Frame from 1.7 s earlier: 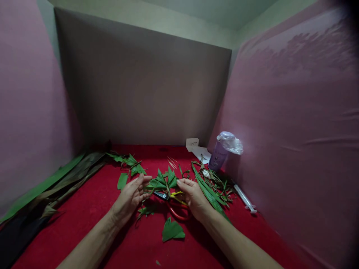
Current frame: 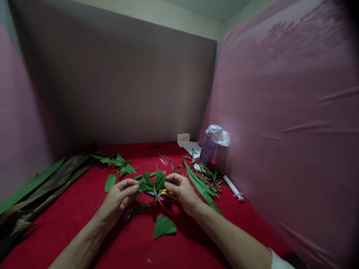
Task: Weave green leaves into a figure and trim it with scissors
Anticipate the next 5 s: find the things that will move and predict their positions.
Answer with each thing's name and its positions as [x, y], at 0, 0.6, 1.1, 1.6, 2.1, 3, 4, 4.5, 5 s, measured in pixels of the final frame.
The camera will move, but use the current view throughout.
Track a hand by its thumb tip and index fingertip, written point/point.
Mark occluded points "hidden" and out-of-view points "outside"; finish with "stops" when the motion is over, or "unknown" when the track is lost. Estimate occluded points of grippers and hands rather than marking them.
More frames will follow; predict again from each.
woven green leaf figure: [152, 185] [152, 183] [151, 185] [149, 181] [142, 183] [128, 177] stops
left hand: [140, 186]/[138, 186] [139, 186]/[137, 184] [138, 184]/[137, 181] [145, 186]/[149, 185] [142, 184]/[141, 185] [125, 176]/[125, 175] [127, 178]/[128, 176] stops
right hand: [164, 184]/[168, 184] [163, 186]/[166, 183] [160, 190]/[165, 187] [160, 190]/[166, 187] [168, 178]/[166, 181] [180, 196]/[171, 191] [157, 213]/[158, 191] [158, 212]/[157, 192] [158, 211]/[156, 194]

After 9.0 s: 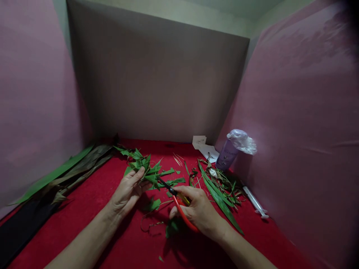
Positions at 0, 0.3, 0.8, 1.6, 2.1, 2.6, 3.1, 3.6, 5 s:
left hand: [147, 171]/[145, 172] [147, 171]/[145, 172] [147, 171]/[146, 172] [148, 171]/[147, 170] [147, 170]/[148, 168] [149, 171]/[148, 169] [151, 172]/[151, 170] [150, 172]/[151, 170] [152, 173]/[153, 173]
right hand: [172, 207]/[171, 195] [172, 206]/[171, 198] [172, 207]/[172, 202] [172, 210]/[176, 210] [171, 211]/[174, 209] [173, 205]/[176, 208] [175, 202]/[178, 208] [169, 205]/[177, 210] [169, 208]/[177, 213]

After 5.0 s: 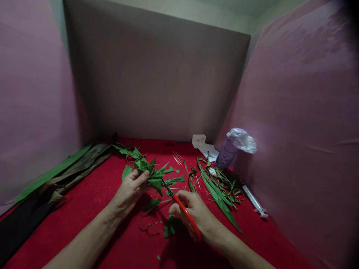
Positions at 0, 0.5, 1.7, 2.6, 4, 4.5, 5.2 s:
woven green leaf figure: [150, 173] [141, 170] [145, 184] [146, 187] [147, 190] stops
red and yellow handled scissors: [176, 199] [178, 200] [175, 211] [175, 214] [175, 217] stops
left hand: [151, 172]/[151, 172] [142, 167]/[143, 167] [147, 178]/[147, 179] [148, 179]/[151, 180] [150, 182]/[151, 184] stops
right hand: [167, 207]/[175, 212] [170, 215]/[179, 211] [174, 230]/[171, 222] [172, 233]/[173, 228] [171, 234]/[179, 234] [174, 241]/[178, 231] [176, 238]/[178, 230]

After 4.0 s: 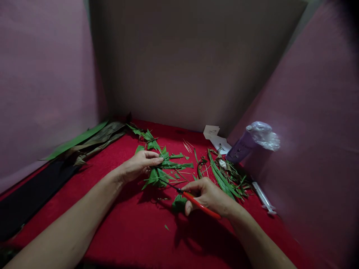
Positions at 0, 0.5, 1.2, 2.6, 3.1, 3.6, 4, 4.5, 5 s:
right hand: [181, 208]/[187, 210] [183, 215]/[186, 207] [185, 213]/[186, 207] [184, 213]/[187, 209] [184, 212]/[187, 207] [185, 213]/[186, 207] [186, 214]/[188, 208] [185, 210]/[187, 205] [183, 210]/[186, 207]

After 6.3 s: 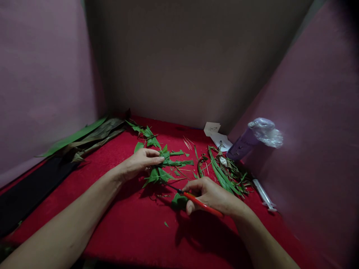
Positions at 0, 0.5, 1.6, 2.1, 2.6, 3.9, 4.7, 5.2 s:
woven green leaf figure: [160, 167] [159, 164] [160, 166] [160, 167] [160, 167] [154, 147] [165, 154] [171, 161]
red and yellow handled scissors: [186, 195] [188, 193] [185, 192] [185, 193] [186, 194] [188, 166] [206, 172] hidden
left hand: [165, 159]/[162, 163] [164, 157]/[161, 160] [165, 159]/[162, 162] [165, 159]/[162, 162] [165, 160]/[163, 163] [154, 147]/[151, 144] [163, 153]/[160, 150] [157, 142]/[161, 142]
right hand: [184, 212]/[189, 208] [187, 211]/[187, 200] [183, 208]/[185, 205] [184, 206]/[186, 206] [185, 206]/[188, 210] [193, 170]/[188, 165] [176, 159]/[176, 164] [184, 161]/[187, 167]

